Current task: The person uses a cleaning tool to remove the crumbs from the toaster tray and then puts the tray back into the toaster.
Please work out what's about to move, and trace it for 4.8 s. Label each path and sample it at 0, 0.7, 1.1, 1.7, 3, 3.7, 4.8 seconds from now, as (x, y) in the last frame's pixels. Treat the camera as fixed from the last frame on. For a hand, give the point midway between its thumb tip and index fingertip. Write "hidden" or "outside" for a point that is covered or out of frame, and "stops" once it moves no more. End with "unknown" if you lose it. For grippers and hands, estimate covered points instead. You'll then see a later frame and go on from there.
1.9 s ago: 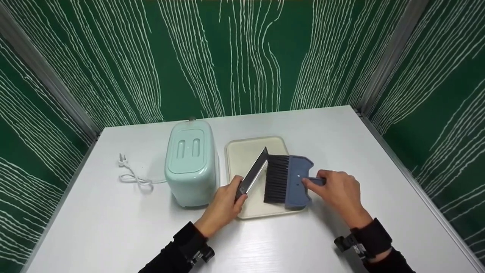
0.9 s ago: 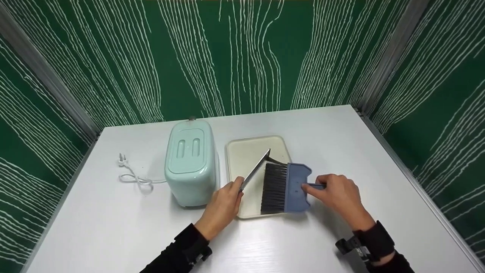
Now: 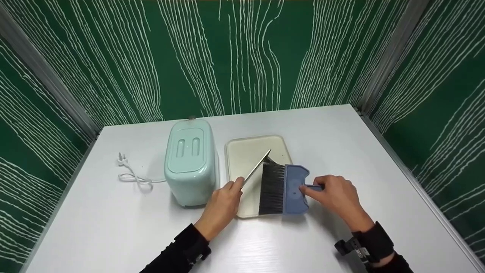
metal toaster crumb tray: (255, 169) (251, 167) (255, 169) (255, 170) (253, 169) (255, 170) (250, 179)
blue hand brush with black bristles: (290, 189) (284, 205) (280, 201) (286, 190) (293, 188) (292, 186) (283, 189)
right hand: (319, 191) (314, 201) (312, 198) (314, 192) (321, 190) (320, 189) (312, 190)

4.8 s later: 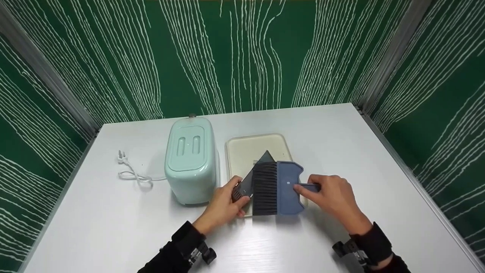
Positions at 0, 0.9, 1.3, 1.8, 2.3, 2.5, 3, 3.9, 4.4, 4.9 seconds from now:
blue hand brush with black bristles: (284, 188) (292, 182) (293, 186) (294, 185) (291, 191) (292, 186) (293, 183) (289, 191) (291, 180) (289, 185)
left hand: (258, 191) (255, 189) (252, 185) stops
right hand: (313, 189) (321, 186) (321, 189) (322, 188) (320, 193) (321, 190) (322, 188) (318, 193) (320, 186) (318, 189)

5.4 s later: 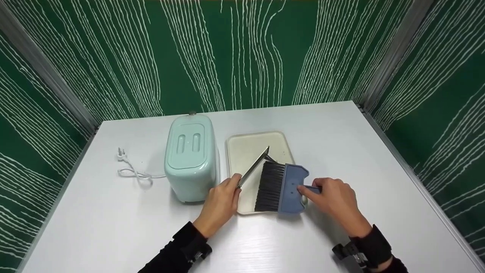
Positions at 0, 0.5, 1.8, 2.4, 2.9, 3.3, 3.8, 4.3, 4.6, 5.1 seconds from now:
blue hand brush with black bristles: (287, 188) (290, 183) (290, 185) (288, 179) (286, 181) (286, 187) (288, 180) stops

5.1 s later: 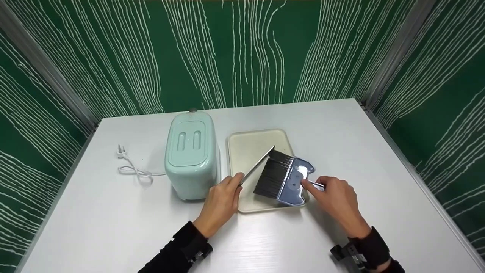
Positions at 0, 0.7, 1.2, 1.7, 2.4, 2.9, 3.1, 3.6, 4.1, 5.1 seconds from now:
metal toaster crumb tray: (257, 165) (256, 164) (255, 164) (255, 164) (254, 164) (255, 163) (255, 164) (257, 164) (248, 163) (243, 165)
blue hand brush with black bristles: (290, 180) (285, 187) (288, 184) (290, 179) (287, 185) (289, 176) (290, 177) (290, 183) (306, 168) (331, 158)
right hand: (320, 186) (316, 193) (319, 191) (321, 187) (318, 191) (319, 185) (319, 185) (321, 190) (337, 181) (355, 168)

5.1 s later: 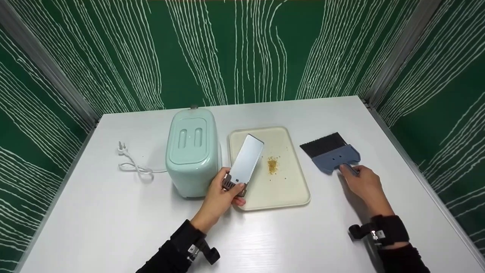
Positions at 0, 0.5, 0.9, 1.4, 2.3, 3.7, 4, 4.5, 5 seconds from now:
metal toaster crumb tray: (245, 163) (244, 165) (246, 165) (254, 165) (262, 166) (263, 177) (262, 182) (249, 201) (231, 222)
left hand: (251, 178) (252, 179) (255, 179) (264, 179) (275, 184) (256, 191) (253, 186) (233, 166) (210, 156)
right hand: (358, 167) (355, 167) (352, 164) (317, 165) (269, 180) (271, 188) (270, 193) (259, 213) (242, 235)

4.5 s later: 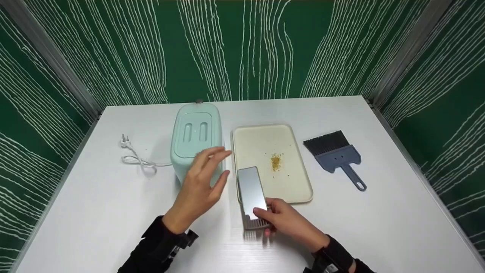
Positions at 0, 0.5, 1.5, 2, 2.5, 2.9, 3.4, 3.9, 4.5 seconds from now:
metal toaster crumb tray: (252, 197) (234, 217) (206, 220) (202, 212) (201, 208) (200, 204) (202, 201) (201, 197) (201, 195)
left hand: (239, 160) (215, 150) (206, 157) stops
right hand: (262, 209) (245, 230) (216, 233) (212, 220) (211, 214) (213, 203) stops

